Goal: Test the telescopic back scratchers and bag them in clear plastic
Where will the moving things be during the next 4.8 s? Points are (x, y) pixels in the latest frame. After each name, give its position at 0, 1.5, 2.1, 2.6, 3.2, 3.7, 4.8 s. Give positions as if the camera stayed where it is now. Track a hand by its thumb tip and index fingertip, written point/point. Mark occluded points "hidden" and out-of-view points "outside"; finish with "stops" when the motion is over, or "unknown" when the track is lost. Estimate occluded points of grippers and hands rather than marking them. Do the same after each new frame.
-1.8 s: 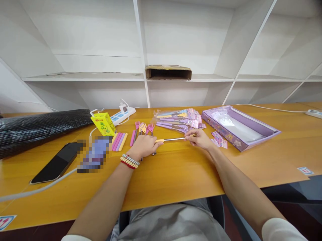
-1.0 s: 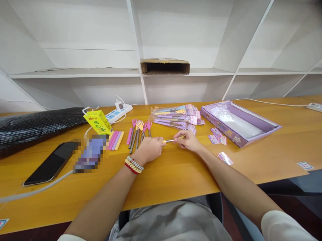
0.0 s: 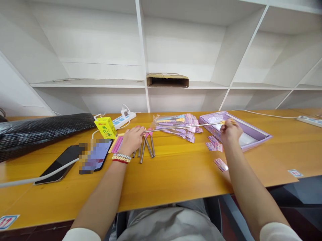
yellow telescopic back scratcher: (180, 127) (177, 132) (174, 132) (169, 135) (162, 148) (165, 145) (166, 145)
left hand: (141, 134)/(144, 133) (136, 133)/(137, 133) (137, 132)/(131, 136) (145, 138)/(144, 138) (167, 147)/(166, 147) (169, 146)/(171, 144) (170, 146)/(169, 144)
right hand: (228, 118)/(231, 120) (246, 123)/(243, 124) (237, 123)/(234, 122) (212, 126)/(211, 125) (178, 146)/(179, 149) (180, 146)/(178, 145) (181, 143)/(179, 141)

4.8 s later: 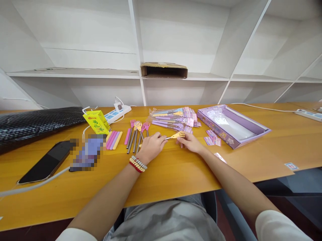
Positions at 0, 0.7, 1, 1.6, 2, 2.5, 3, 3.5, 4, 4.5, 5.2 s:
yellow telescopic back scratcher: (162, 140) (177, 123) (187, 120) (181, 121) (174, 123) (152, 137) (154, 136) (154, 139) (160, 143) (163, 153) (166, 156)
left hand: (167, 141)/(166, 139) (138, 129)/(142, 127) (138, 128)/(142, 125) (138, 128)/(139, 127) (137, 129)/(137, 129) (157, 135)/(156, 136) (158, 137)/(157, 135) (160, 139)/(160, 137) (164, 143)/(165, 138) (170, 147)/(168, 139) (171, 151)/(168, 134)
right hand: (178, 138)/(176, 135) (239, 113)/(233, 119) (269, 108)/(264, 112) (255, 107)/(251, 106) (242, 107)/(239, 107) (171, 127)/(170, 129) (172, 133)/(170, 134) (171, 133)/(170, 134) (173, 129)/(174, 134) (169, 135)/(170, 137) (168, 138)/(167, 137)

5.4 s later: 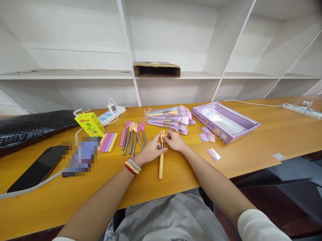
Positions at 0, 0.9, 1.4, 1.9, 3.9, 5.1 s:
yellow telescopic back scratcher: (162, 154) (163, 155) (160, 131) (173, 121) (153, 136) (159, 144)
left hand: (167, 149)/(163, 133) (166, 150)/(168, 136) (150, 136)/(154, 133) (134, 130)/(138, 126) (155, 129)/(155, 133) (160, 138)/(160, 142)
right hand: (163, 138)/(163, 137) (164, 138)/(165, 136) (182, 121)/(188, 120) (229, 108)/(235, 110) (199, 115)/(200, 117) (222, 127)/(227, 125)

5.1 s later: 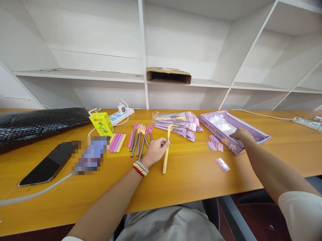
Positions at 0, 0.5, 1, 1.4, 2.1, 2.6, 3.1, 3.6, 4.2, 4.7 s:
yellow telescopic back scratcher: (167, 149) (166, 148) (162, 142) (163, 141) (167, 138) (177, 133) (181, 127) (187, 124) (177, 131) (175, 136)
clear plastic bag: (227, 129) (235, 119) (187, 138) (173, 145) (171, 142) (167, 141) (169, 143) (169, 141) (164, 138) (154, 132)
left hand: (169, 143)/(168, 147) (169, 142)/(168, 145) (164, 138)/(163, 142) (164, 138)/(164, 140) (171, 141)/(170, 139) (174, 155)/(172, 148) (171, 147)/(169, 144) (172, 143)/(166, 133) (166, 137)/(164, 137) (152, 129)/(152, 128)
right hand: (230, 136)/(235, 134) (241, 118)/(241, 118) (183, 131)/(186, 129) (170, 139)/(173, 134) (174, 147)/(175, 151) (176, 149)/(183, 146) (178, 145)/(181, 141) (178, 142)/(186, 140) (176, 145)/(182, 147) (177, 144)/(184, 145)

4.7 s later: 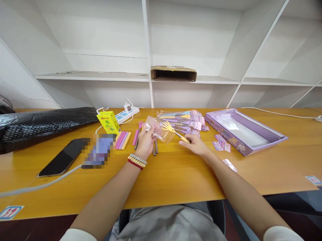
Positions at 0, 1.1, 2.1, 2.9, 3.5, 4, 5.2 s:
yellow telescopic back scratcher: (178, 135) (179, 138) (173, 132) (169, 135) (167, 134) (160, 130) (164, 132)
left hand: (155, 127)/(155, 126) (163, 130)/(161, 128) (154, 125)/(158, 125) (157, 127)/(155, 129) (161, 130)/(160, 129) (147, 123)/(145, 126) (168, 136)/(166, 131)
right hand: (180, 143)/(187, 144) (182, 144)/(184, 146) (178, 143)/(177, 139) (176, 147)/(177, 131) (175, 149)/(178, 130) (179, 141)/(180, 138) (173, 154)/(172, 140)

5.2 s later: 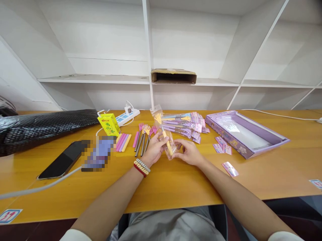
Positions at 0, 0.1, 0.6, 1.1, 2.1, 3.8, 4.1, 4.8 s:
yellow telescopic back scratcher: (164, 135) (163, 135) (157, 134) (161, 132) (167, 134) (173, 134) (172, 133) (179, 136)
clear plastic bag: (164, 133) (162, 133) (157, 133) (159, 127) (165, 129) (173, 132) (174, 130) (181, 135)
small pink label card: (218, 149) (218, 149) (218, 149) (218, 149) (218, 149) (218, 149) (215, 143) (209, 129)
left hand: (168, 138)/(166, 134) (167, 137)/(165, 133) (164, 134)/(159, 131) (171, 139)/(164, 131) (178, 151)/(174, 139) (172, 148)/(169, 136) (173, 148)/(170, 137) (171, 149)/(173, 138)
right hand: (173, 157)/(172, 142) (173, 157)/(173, 145) (175, 155)/(174, 154) (174, 150)/(175, 150) (174, 149)/(177, 148) (215, 147)/(220, 145) unknown

